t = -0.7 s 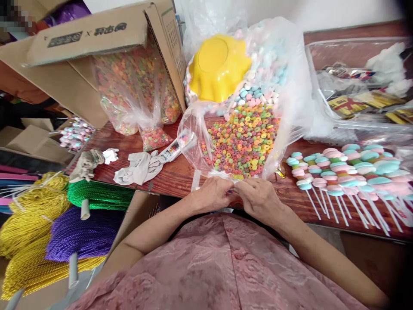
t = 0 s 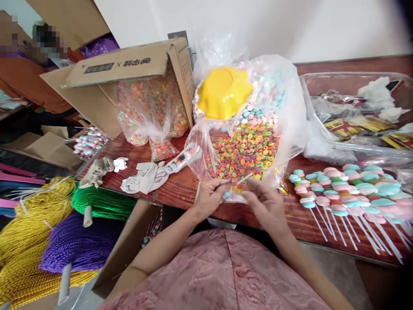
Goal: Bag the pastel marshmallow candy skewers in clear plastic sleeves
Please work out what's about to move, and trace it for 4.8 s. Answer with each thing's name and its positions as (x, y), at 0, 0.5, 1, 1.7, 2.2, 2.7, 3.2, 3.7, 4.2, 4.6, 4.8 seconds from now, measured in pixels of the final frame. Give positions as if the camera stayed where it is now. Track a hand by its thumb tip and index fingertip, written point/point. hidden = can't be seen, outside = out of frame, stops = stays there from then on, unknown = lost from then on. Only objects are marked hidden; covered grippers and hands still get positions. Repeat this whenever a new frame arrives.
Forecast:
pastel marshmallow skewer: (226, 195) (239, 207) (218, 216) (217, 227) (233, 217) (226, 217) (232, 214) (226, 215) (227, 204) (228, 217) (221, 223)
clear printed plastic sleeve: (225, 197) (240, 215) (211, 220) (211, 228) (231, 221) (222, 222) (229, 221) (225, 220) (225, 211) (222, 221) (214, 225)
gold twist tie: hidden hidden hidden hidden hidden (282, 198) (242, 192) (233, 195) (238, 197) (238, 200) (235, 211)
left hand: (234, 186)/(232, 191) (240, 191)/(239, 198) (237, 208)/(233, 217) (236, 222)/(225, 228) (245, 211)/(241, 219) (241, 206)/(236, 212) (246, 199)/(243, 208) (241, 203)/(238, 210) (237, 195)/(232, 206) (245, 210)/(237, 217) (238, 223)/(234, 226)
right hand: (242, 190)/(241, 182) (240, 187)/(237, 188) (244, 208)/(230, 204) (242, 218)/(233, 222) (285, 207)/(281, 206) (295, 202)/(290, 204) (256, 207)/(239, 196) (246, 206)/(232, 196) (247, 202)/(247, 192) (243, 210)/(246, 216) (246, 219)/(243, 228)

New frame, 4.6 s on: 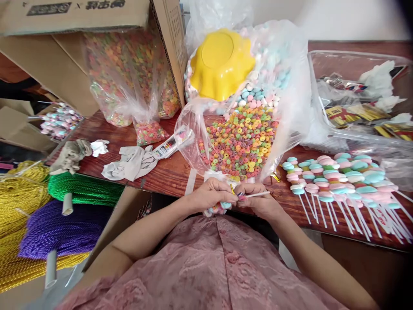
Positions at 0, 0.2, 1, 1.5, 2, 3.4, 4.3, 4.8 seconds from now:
pastel marshmallow skewer: (221, 206) (213, 212) (209, 209) (217, 185) (242, 181) hidden hidden hidden
clear printed plastic sleeve: (214, 209) (206, 214) (203, 206) (213, 181) (246, 180) hidden hidden hidden
gold twist tie: (232, 189) (229, 199) (228, 206) (227, 198) hidden hidden hidden hidden
pastel marshmallow skewer: hidden hidden hidden hidden hidden hidden (331, 186) (290, 187)
clear printed plastic sleeve: hidden hidden hidden hidden hidden (221, 177) (230, 182) (222, 182)
left hand: (239, 199)/(230, 206) (232, 213)/(227, 215) (229, 221)/(227, 218) (220, 195)/(216, 191) (224, 174)/(228, 168) (229, 187)/(231, 185) (228, 183)/(229, 185) (226, 187)/(226, 190)
right hand: (237, 199)/(239, 204) (239, 208)/(235, 217) (235, 212)/(230, 217) (233, 199)/(229, 206) (226, 187)/(222, 190) (288, 207)/(281, 203) (356, 205)/(349, 206) unknown

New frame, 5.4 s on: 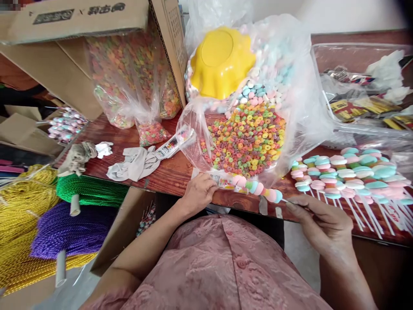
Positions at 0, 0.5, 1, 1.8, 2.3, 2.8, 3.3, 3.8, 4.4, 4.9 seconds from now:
pastel marshmallow skewer: (250, 185) (243, 185) (232, 183) (223, 175) (215, 173) (215, 174) (215, 173) (218, 176) (219, 176) (215, 174)
clear printed plastic sleeve: (218, 180) (214, 179) (216, 178) (209, 174) (203, 173) (204, 173) (210, 174) (213, 177) (216, 176) (211, 172)
left hand: (216, 186)/(216, 192) (216, 184)/(214, 187) (222, 183)/(220, 185) (218, 177)/(212, 178) (213, 176)/(206, 174) (216, 180)/(207, 175) (223, 180)/(211, 177) (228, 181)/(229, 177) (223, 182)/(221, 183) (212, 174)/(210, 171)
right hand: (288, 207)/(285, 204) (284, 202)/(278, 200) (280, 198)/(267, 198) (263, 183)/(257, 186) (249, 175)/(245, 180) (253, 177)/(246, 181) (249, 176)/(242, 181) (234, 175)/(229, 179) (234, 176)/(231, 181) (248, 184)/(244, 190)

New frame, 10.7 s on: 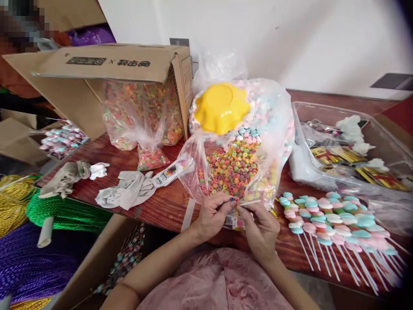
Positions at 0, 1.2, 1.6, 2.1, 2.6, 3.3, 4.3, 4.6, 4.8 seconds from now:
pastel marshmallow skewer: (223, 212) (221, 236) (219, 240) (219, 249) (221, 233) (224, 237) (240, 249) (233, 251) (226, 237)
clear printed plastic sleeve: (221, 214) (214, 240) (211, 244) (216, 252) (218, 238) (219, 244) (237, 251) (231, 253) (223, 240)
gold twist tie: hidden hidden hidden hidden (272, 211) (276, 213) (262, 243) (249, 240) (243, 224)
left hand: (237, 200)/(234, 210) (248, 232)/(240, 239) (239, 232)/(228, 240) (237, 246)/(231, 254) (234, 231)/(231, 230) (242, 229)/(239, 229) (263, 256)/(260, 264) (253, 254)/(253, 265) (243, 234)/(246, 236)
right hand: (238, 207)/(238, 205) (245, 222)/(244, 230) (242, 238)/(232, 233) (242, 240)/(239, 248) (268, 223)/(265, 226) (281, 221)/(277, 220) (272, 234)/(264, 234) (249, 240)/(252, 249) (250, 229)/(250, 232)

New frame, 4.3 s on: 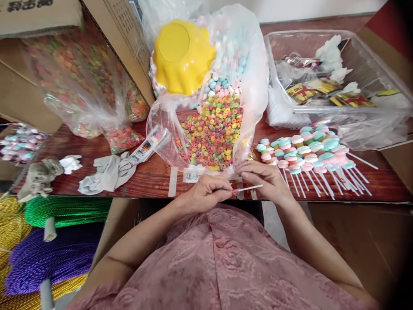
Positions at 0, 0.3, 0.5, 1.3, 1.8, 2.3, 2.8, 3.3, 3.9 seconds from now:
pastel marshmallow skewer: (214, 195) (209, 198) (201, 189) (197, 187) (201, 185) (191, 212) (189, 205) (200, 163) (188, 157)
clear printed plastic sleeve: (212, 197) (207, 200) (199, 192) (193, 192) (199, 188) (183, 212) (183, 204) (199, 168) (188, 155)
gold twist tie: (234, 186) (222, 186) (216, 175) (200, 171) (210, 173) (209, 201) (209, 199) hidden hidden
left hand: (234, 194)/(232, 202) (224, 195)/(226, 204) (215, 182)/(219, 184) (204, 173)/(202, 183) (214, 176)/(208, 187) (208, 217)/(206, 215) (206, 215)/(204, 215) (209, 197)/(202, 195) (183, 156)/(196, 145)
right hand: (241, 176)/(236, 178) (221, 186)/(227, 193) (223, 178)/(224, 180) (208, 178)/(199, 168) (211, 180)/(216, 183) (218, 215)/(213, 215) (214, 207)/(213, 211) (207, 152)/(211, 161) (198, 168)/(190, 173)

